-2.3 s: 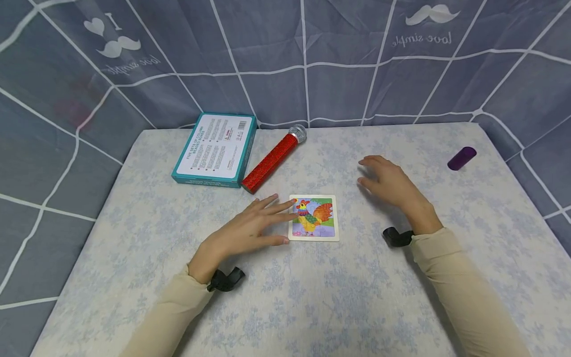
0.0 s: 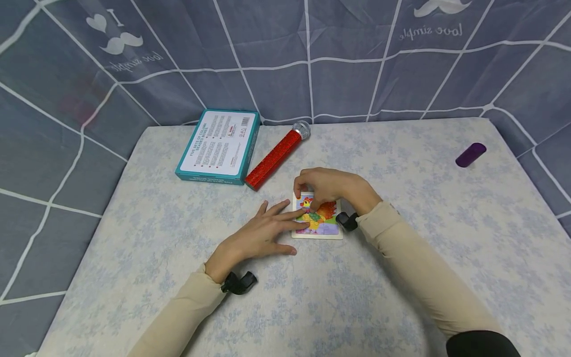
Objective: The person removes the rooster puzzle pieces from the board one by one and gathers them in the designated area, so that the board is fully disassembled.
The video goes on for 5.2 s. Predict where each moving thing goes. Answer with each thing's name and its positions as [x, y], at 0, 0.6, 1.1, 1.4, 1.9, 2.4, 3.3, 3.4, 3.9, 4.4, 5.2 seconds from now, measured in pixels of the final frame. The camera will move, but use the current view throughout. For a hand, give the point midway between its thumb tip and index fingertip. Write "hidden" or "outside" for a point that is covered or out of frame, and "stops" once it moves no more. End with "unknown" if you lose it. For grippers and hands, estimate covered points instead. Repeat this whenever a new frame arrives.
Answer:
puzzle piece with sun and rooster head: [304, 202] [304, 202] [304, 202] [304, 202] [305, 201] [305, 202] [304, 201] [306, 201] [319, 198] [353, 202] [358, 202]
right hand: [303, 205] [302, 206] [302, 206] [303, 205] [302, 204] [301, 203] [301, 197] [301, 195] [314, 191] [346, 193] [354, 194]

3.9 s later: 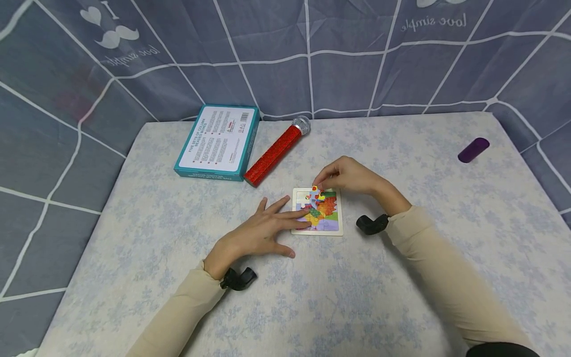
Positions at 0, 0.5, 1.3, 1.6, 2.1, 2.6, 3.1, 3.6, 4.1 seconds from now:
puzzle piece with sun and rooster head: [319, 194] [353, 198] [359, 198] stops
right hand: [314, 187] [346, 189] [355, 190] [356, 191] [355, 189] [317, 192] [310, 199] [310, 199] [312, 193]

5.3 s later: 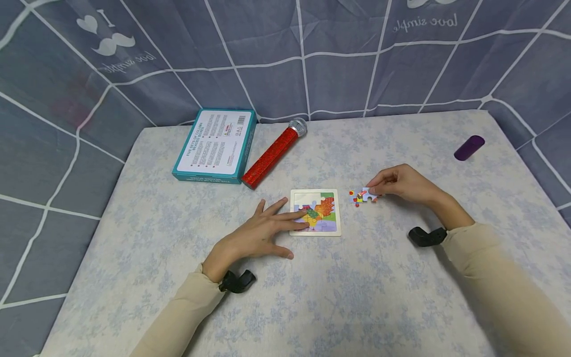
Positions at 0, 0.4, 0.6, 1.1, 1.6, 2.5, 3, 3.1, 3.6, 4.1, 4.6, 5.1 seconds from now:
green and red tail-tip puzzle piece: [327, 200] [327, 200] [327, 200] [327, 200] [327, 200] [327, 200] [327, 200] [327, 200] [328, 200] [329, 199] [329, 198] [359, 198]
right hand: [367, 189] [374, 190] [374, 191] [372, 193] [373, 192] [339, 192] [323, 198] [323, 199] [325, 201] [324, 195] [326, 190] [352, 188]

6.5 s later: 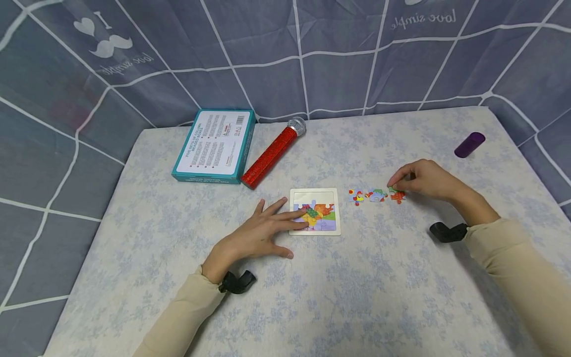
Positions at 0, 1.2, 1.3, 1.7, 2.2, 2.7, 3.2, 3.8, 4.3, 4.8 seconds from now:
blue puzzle piece with rooster breast: [302, 208] [302, 208] [302, 208] [302, 208] [302, 208] [302, 211] [303, 212] [304, 213] [331, 212] [357, 215]
left hand: [297, 242] [297, 246] [297, 247] [295, 252] [293, 256] stops
right hand: [390, 186] [355, 188] [346, 190] [311, 203] [304, 210] [304, 210] [304, 211] [301, 208] [331, 203] [359, 209]

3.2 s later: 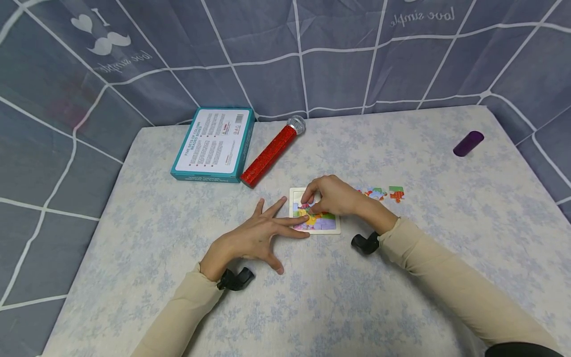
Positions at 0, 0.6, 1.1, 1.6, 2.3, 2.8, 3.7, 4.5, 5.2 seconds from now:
blue puzzle piece with rooster breast: [302, 210] [303, 212] [330, 210] [357, 213] [358, 213] [359, 213] hidden hidden hidden
right hand: [304, 209] [301, 206] [331, 202] [358, 208] [361, 209] [362, 204] [317, 208] stops

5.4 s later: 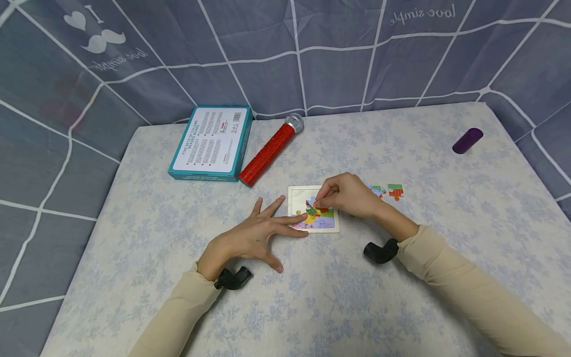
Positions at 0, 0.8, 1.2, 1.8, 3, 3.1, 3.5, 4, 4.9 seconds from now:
green and yellow rooster body puzzle piece: [313, 209] [360, 211] [377, 212] [377, 212] hidden hidden hidden hidden hidden
right hand: [314, 204] [362, 204] [380, 206] [379, 205] [343, 200] [335, 201] [322, 209] stops

